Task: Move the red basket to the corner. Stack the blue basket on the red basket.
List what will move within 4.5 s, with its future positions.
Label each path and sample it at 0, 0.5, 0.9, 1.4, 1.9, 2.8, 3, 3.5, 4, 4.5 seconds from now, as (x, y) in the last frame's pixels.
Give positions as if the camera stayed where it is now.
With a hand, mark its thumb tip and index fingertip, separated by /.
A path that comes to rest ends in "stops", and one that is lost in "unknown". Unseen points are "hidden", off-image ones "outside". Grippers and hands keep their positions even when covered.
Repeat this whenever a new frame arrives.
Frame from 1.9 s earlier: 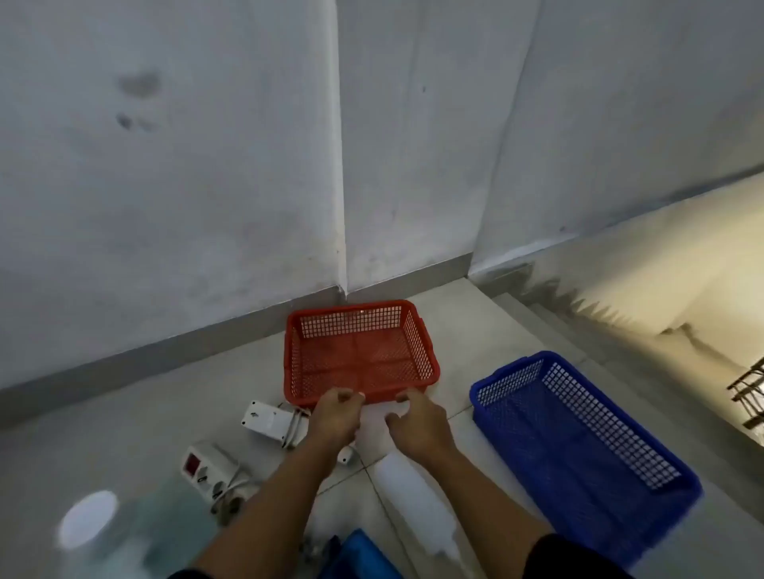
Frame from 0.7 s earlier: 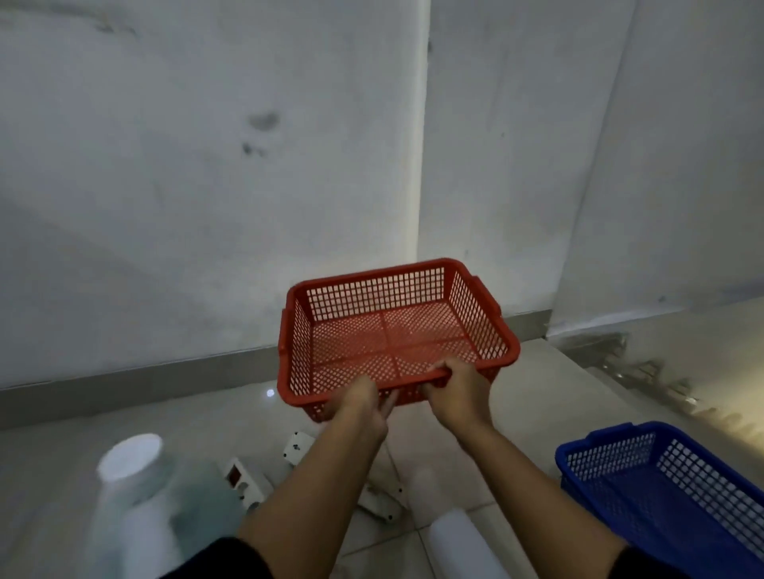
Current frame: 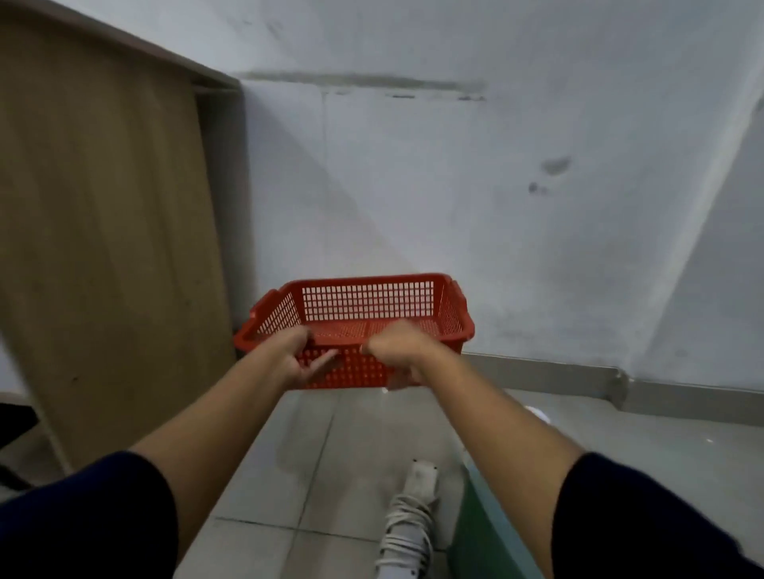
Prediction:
red plastic basket: (355, 328) (313, 396) (314, 403) stops
blue plastic basket: outside outside outside outside outside outside outside (627, 295) (345, 322) (311, 361)
left hand: (328, 337)/(331, 343) (286, 412)/(282, 413) (306, 402)/(308, 407) (479, 297)/(488, 305) outside outside outside (630, 333)/(639, 339) (338, 349)/(341, 351) (305, 381)/(297, 385)
right hand: (365, 348)/(367, 353) (324, 423)/(335, 419) (329, 408)/(336, 407) (513, 303)/(518, 295) outside outside outside (707, 367)/(725, 339) (396, 354)/(401, 351) (339, 403)/(355, 383)

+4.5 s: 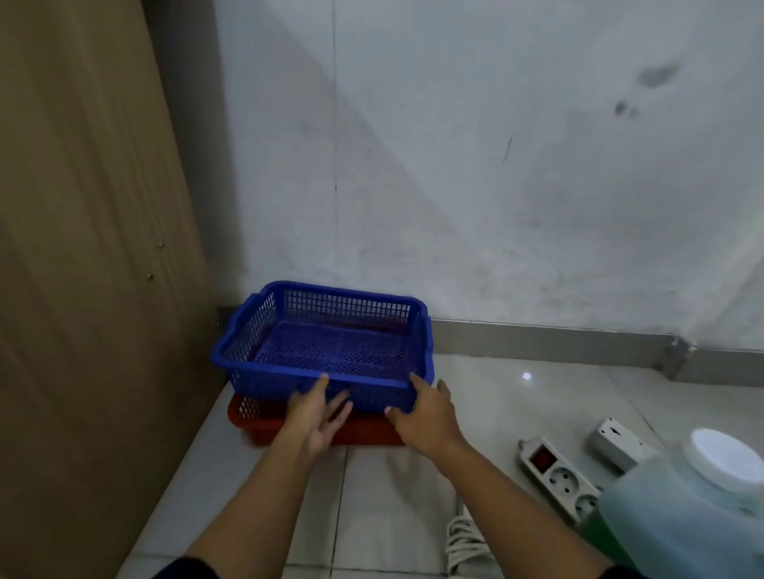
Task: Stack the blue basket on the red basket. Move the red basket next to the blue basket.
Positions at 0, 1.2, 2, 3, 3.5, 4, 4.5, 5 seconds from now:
blue plastic basket: (328, 346) (325, 366) stops
red plastic basket: hidden outside outside outside (666, 320) (561, 355) (518, 364) (517, 374)
left hand: (330, 378)/(316, 381) outside outside outside/(713, 426) (525, 306)/(506, 284) (478, 356)/(461, 346) (435, 392)/(421, 372) (464, 416)/(427, 374)
right hand: (384, 409)/(398, 378) outside outside unknown

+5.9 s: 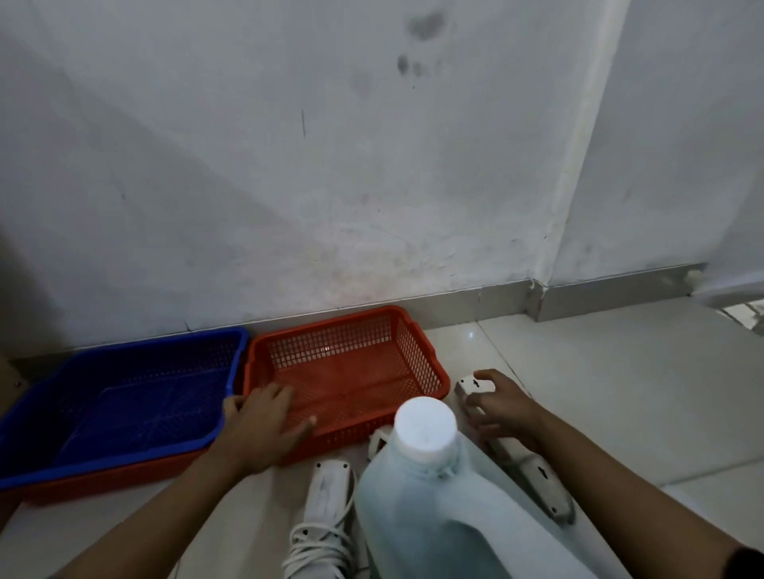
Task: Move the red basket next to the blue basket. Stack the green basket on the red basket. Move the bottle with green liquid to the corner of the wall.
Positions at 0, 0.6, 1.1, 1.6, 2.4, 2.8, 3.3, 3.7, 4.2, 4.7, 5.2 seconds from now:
red plastic basket: (344, 380) (339, 432) stops
green plastic basket: hidden hidden hidden hidden (516, 282) (333, 329) (342, 372) (353, 381) stops
jug of green liquid: (454, 507) (454, 507) (454, 507) (454, 507) (454, 507) (454, 507) (454, 507) (454, 507) outside (456, 540) (505, 288)
left hand: (320, 411)/(301, 394) outside outside outside (385, 299)/(405, 284) (242, 376)/(250, 364) (278, 407)/(225, 413) (371, 363)/(380, 378) (479, 439)/(458, 435) (421, 382)/(402, 380) (496, 125)/(478, 146)
right hand: (464, 404)/(470, 375) outside outside outside (666, 391)/(659, 347) (442, 346)/(434, 329) (433, 406)/(431, 379) (446, 375)/(459, 408) (462, 537)/(471, 487) (422, 485)/(419, 433) (507, 191)/(501, 165)

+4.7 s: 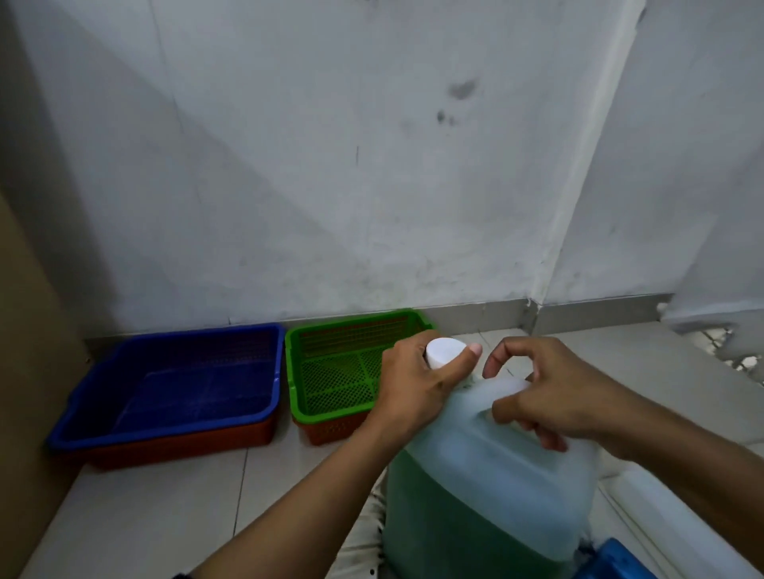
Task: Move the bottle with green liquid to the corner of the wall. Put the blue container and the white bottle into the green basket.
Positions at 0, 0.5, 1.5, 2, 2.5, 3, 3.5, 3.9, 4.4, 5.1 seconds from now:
jug of green liquid: (487, 478) (518, 301) (481, 302) stops
stack of clear tape rolls: outside outside outside outside outside outside outside outside (690, 541) (221, 545)
left hand: (486, 346)/(462, 350) (524, 176)/(507, 189) (481, 229)/(466, 234) (407, 319)/(392, 308) (422, 376)/(409, 357) (529, 463)/(521, 439) (668, 536)/(656, 520) outside (683, 536)/(609, 477) (257, 551)/(230, 465)
right hand: (487, 411)/(484, 378) (531, 224)/(527, 205) (488, 250)/(488, 243) (459, 292)/(469, 268) (418, 372)/(426, 332) (581, 532)/(601, 485) outside outside (614, 438)/(673, 400) (365, 531)/(395, 501)

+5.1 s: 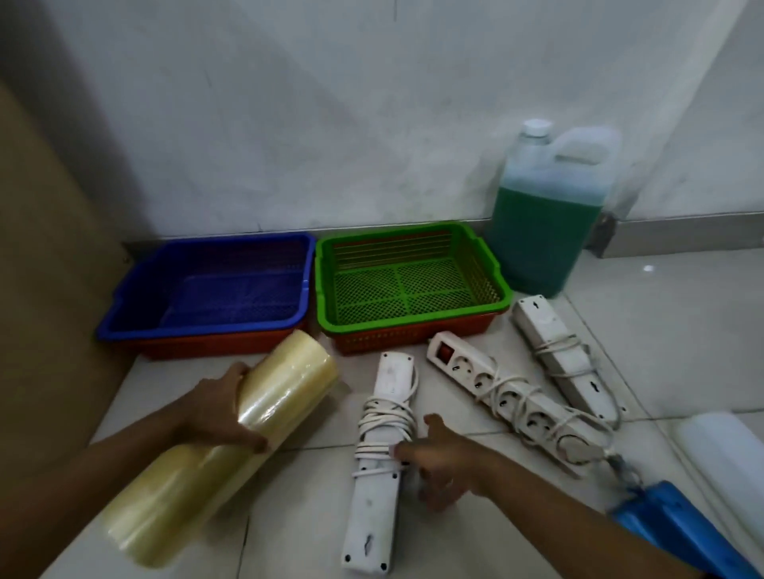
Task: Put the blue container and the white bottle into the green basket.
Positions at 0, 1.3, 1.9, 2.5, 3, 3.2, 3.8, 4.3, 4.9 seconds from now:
stack of clear tape rolls: (224, 448) (305, 366) stops
white pump bottle: (763, 476) (763, 476) (738, 445) (429, 365) (376, 352) (384, 354) (357, 359) stops
blue plastic container: (686, 535) (686, 535) (686, 535) (686, 535) (686, 535) (686, 535) outside (608, 518) (385, 339)
white power strip with red switch: (516, 400) (511, 395) (508, 392) (505, 391) (483, 378) (473, 369) (472, 365) (479, 367) (479, 367)
white power strip with coiled cord: (382, 456) (349, 410) stops
left hand: (276, 451)/(255, 369) (523, 398)/(521, 364) (597, 448)/(592, 406) (449, 386)/(429, 327) (364, 376)/(381, 312) (373, 380)/(387, 323) (579, 457)/(598, 411) (491, 405)/(498, 384) (279, 307)/(294, 304)
right hand: (387, 444)/(422, 418) (560, 423)/(564, 409) (725, 461)/outside (486, 395)/(507, 367) (511, 403)/(490, 362) (497, 379)/(483, 337) (639, 572)/(683, 483) (562, 539)/(569, 428) (342, 364)/(346, 279)

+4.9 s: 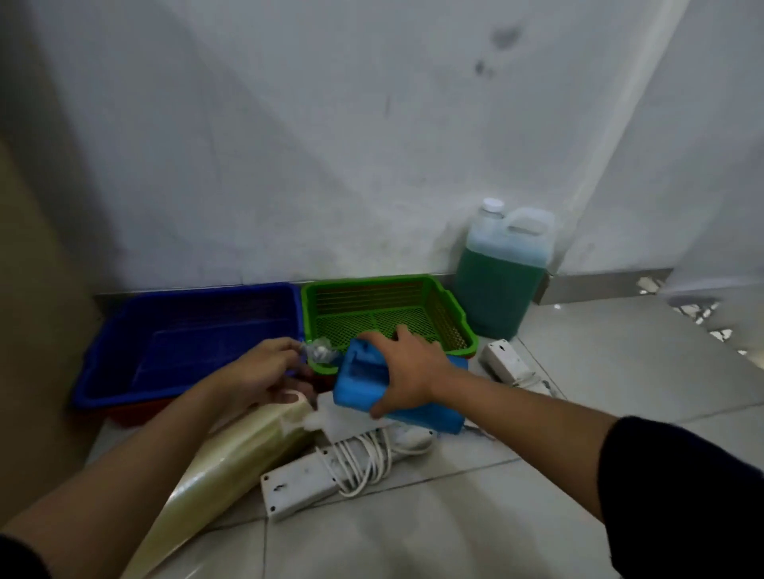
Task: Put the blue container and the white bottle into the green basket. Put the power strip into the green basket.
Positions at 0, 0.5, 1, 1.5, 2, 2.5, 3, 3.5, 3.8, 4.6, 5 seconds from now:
white pump bottle: (352, 418) (352, 418) (368, 407) (358, 398) (384, 300) (352, 312) (375, 319) stops
blue plastic container: (398, 388) (368, 327) (372, 345) (378, 349) stops
white power strip with red switch: (462, 406) (462, 406) (462, 406) (462, 406) (462, 406) (462, 406) (462, 406) (461, 406) (464, 404) (413, 318) (373, 293)
left hand: (302, 364)/(316, 360) (295, 330)/(291, 315) (356, 385)/(342, 381) (353, 412)/(347, 372) (345, 315)/(323, 287) (321, 368)/(328, 362) (353, 345)/(337, 345) (391, 393)/(389, 388) (395, 391)/(396, 383) (373, 318)/(364, 301) (330, 307)/(300, 282)
right hand: (366, 415)/(360, 335) (355, 352)/(335, 301) (349, 347)/(347, 335) (375, 423)/(361, 376) (386, 317)/(388, 280) (368, 322)/(354, 291) (378, 337)/(364, 324) (430, 407)/(434, 391) (431, 404)/(428, 375) (415, 331)/(412, 285) (395, 306)/(387, 277)

